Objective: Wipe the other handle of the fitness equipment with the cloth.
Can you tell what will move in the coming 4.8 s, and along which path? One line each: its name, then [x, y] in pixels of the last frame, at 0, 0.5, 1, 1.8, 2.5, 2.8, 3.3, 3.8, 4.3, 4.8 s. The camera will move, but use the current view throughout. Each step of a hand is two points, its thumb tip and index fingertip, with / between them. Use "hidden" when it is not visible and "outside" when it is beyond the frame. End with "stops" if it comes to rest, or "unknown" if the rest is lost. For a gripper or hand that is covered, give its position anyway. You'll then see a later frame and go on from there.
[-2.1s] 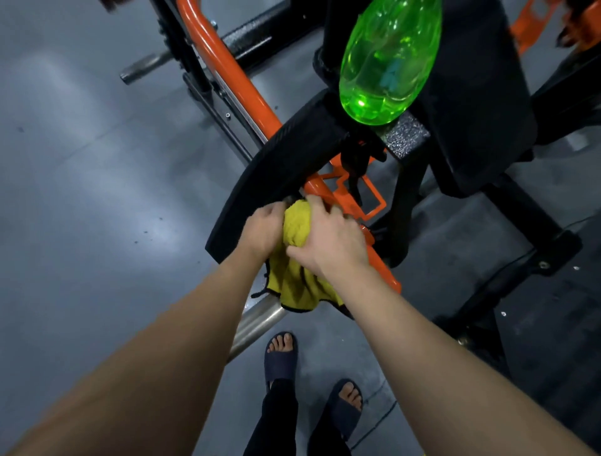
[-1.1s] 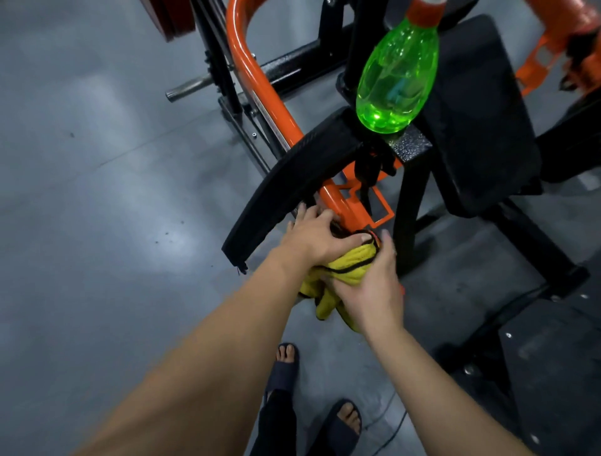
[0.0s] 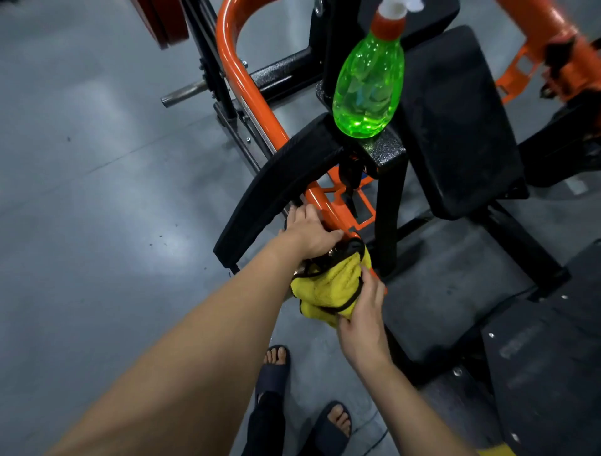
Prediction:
yellow and black cloth: [331, 284] [334, 284] [334, 285] [327, 264] [331, 277] [330, 282] [329, 264] [332, 267] [320, 254] [319, 289]
small black weight plate: [327, 258] [326, 256] [315, 245] [305, 230] [323, 229] [332, 246] [305, 231] [306, 240] [307, 249] [308, 258]
left hand: [341, 230]/[313, 212] [337, 224]/[315, 219] [293, 204]/[285, 209] [301, 215]/[308, 218] [361, 224]/[333, 209] [355, 208]/[327, 205] [290, 201]/[294, 217] [337, 203]/[318, 202] [308, 229]/[291, 218] [228, 284]/[227, 292]
right hand: [347, 318]/[357, 265] [327, 310]/[361, 263] [336, 314]/[362, 273] [314, 294]/[354, 264] [318, 284]/[352, 229] [351, 306]/[356, 265] [315, 287]/[343, 237] [351, 251]/[344, 255] [337, 225]/[347, 231] [331, 266]/[340, 292]

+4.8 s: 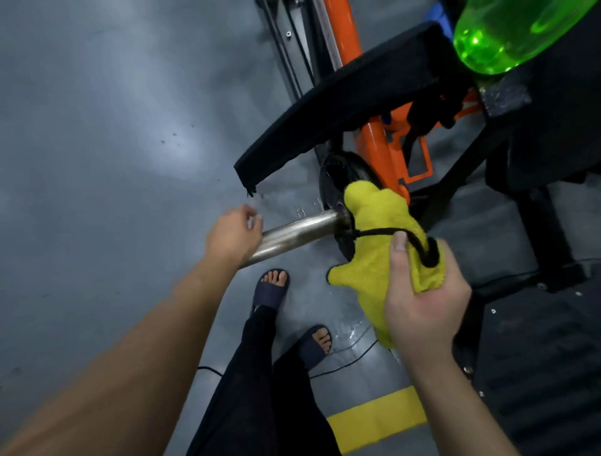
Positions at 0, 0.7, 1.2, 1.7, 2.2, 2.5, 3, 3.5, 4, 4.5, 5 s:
yellow and black cloth: [380, 254] [304, 244] [294, 221] [307, 238] [287, 208] [275, 253] [284, 245] [294, 237] [195, 258] [216, 264] [297, 238]
left hand: [258, 213]/[254, 219] [256, 216]/[251, 235] [256, 216]/[251, 231] [253, 215]/[254, 234] [254, 213]/[252, 234] [249, 210]/[238, 207] [252, 214]/[252, 217] [225, 212]/[238, 224] [175, 254]/[188, 264] [206, 216]/[210, 220] [239, 213]/[242, 229]
right hand: [405, 235]/[400, 262] [282, 180]/[289, 162] [330, 237]/[311, 212] [323, 253]/[329, 240] [302, 236]/[301, 211] [269, 260]/[276, 224] [234, 255]/[237, 220] [301, 251]/[301, 211] [212, 268]/[204, 252] [219, 281]/[217, 238] [310, 257]/[311, 232]

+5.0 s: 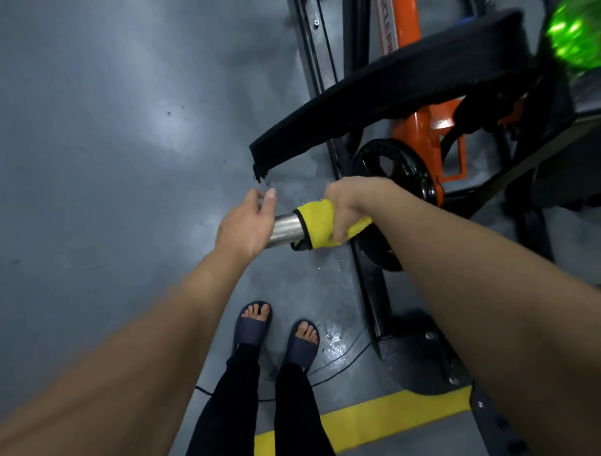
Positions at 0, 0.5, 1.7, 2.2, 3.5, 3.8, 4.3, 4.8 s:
yellow and black cloth: [324, 224] [300, 223] [299, 246] [293, 232] [275, 230] [322, 178] [312, 206] [368, 225]
left hand: [268, 188]/[266, 207] [256, 185]/[263, 210] [302, 214]/[298, 213] [301, 202]/[270, 167] [251, 191]/[257, 189] [278, 199]/[269, 202] [246, 176]/[251, 211] [248, 176]/[256, 216]
right hand: [338, 246]/[339, 220] [264, 210]/[298, 219] [309, 264]/[320, 194] [294, 241]/[294, 201] [258, 207]/[272, 210] [327, 190]/[338, 191] [320, 217]/[328, 198] [386, 219]/[376, 223]

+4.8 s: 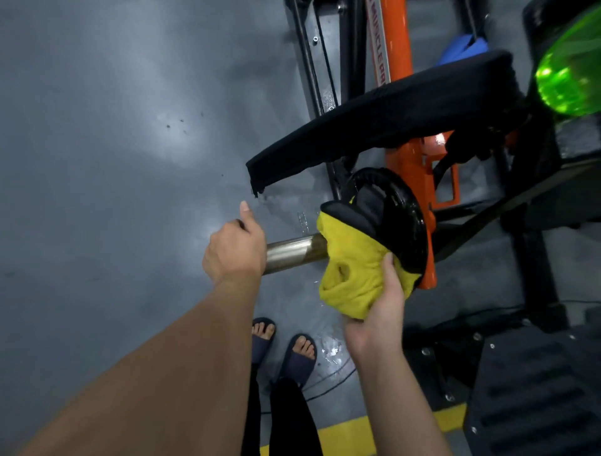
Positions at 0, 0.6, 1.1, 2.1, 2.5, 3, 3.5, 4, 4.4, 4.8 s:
yellow and black cloth: [359, 256] [334, 237] [343, 303] outside outside hidden outside outside outside outside
green spray bottle: [571, 66] [571, 66] [571, 66] outside [489, 83] outside outside outside outside outside
left hand: [240, 204]/[248, 242] [243, 204]/[246, 242] [287, 254]/[290, 250] unknown
right hand: [376, 252]/[367, 252] [340, 220]/[334, 227] [347, 292]/[346, 294] unknown

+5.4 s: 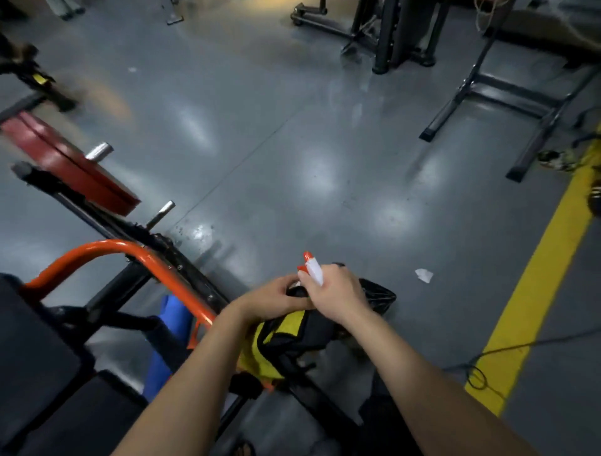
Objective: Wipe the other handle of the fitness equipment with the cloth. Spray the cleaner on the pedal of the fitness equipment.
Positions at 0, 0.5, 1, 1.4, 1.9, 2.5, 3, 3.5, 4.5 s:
yellow and black cloth: [285, 337] [401, 270] [422, 233] [534, 305] outside outside outside outside hidden
green spray bottle: [315, 275] [413, 214] [423, 176] [478, 234] outside hidden hidden outside outside
left hand: [315, 304]/[319, 287] [425, 242]/[418, 230] [439, 209]/[436, 202] [511, 253]/[481, 250] outside outside outside outside unknown
right hand: [300, 270]/[312, 282] [402, 208]/[412, 225] [416, 176]/[424, 189] [486, 242]/[474, 247] outside unknown

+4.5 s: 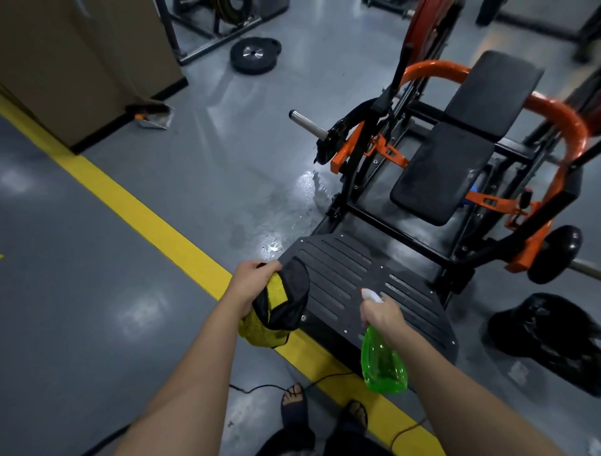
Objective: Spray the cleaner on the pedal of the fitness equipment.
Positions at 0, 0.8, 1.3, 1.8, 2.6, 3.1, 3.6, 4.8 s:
yellow and black cloth: [275, 303] [325, 281] [352, 289] [363, 302] [278, 278] [284, 255] [358, 305] [345, 309]
green spray bottle: [381, 353] [403, 380] [459, 423] [459, 406] [385, 354] [332, 351] [408, 404] [370, 361]
left hand: [282, 267]/[276, 279] [320, 248]/[317, 258] [348, 257]/[358, 268] [371, 268]/[364, 274] [278, 247]/[270, 254] [268, 234]/[285, 240] [377, 276]/[365, 286] [385, 315]/[374, 303]
right hand: [367, 314]/[376, 304] [399, 333]/[404, 330] [467, 372]/[468, 378] [460, 362]/[455, 351] [365, 310]/[373, 307] [338, 307]/[339, 304] [410, 364]/[409, 368] [373, 342]/[375, 333]

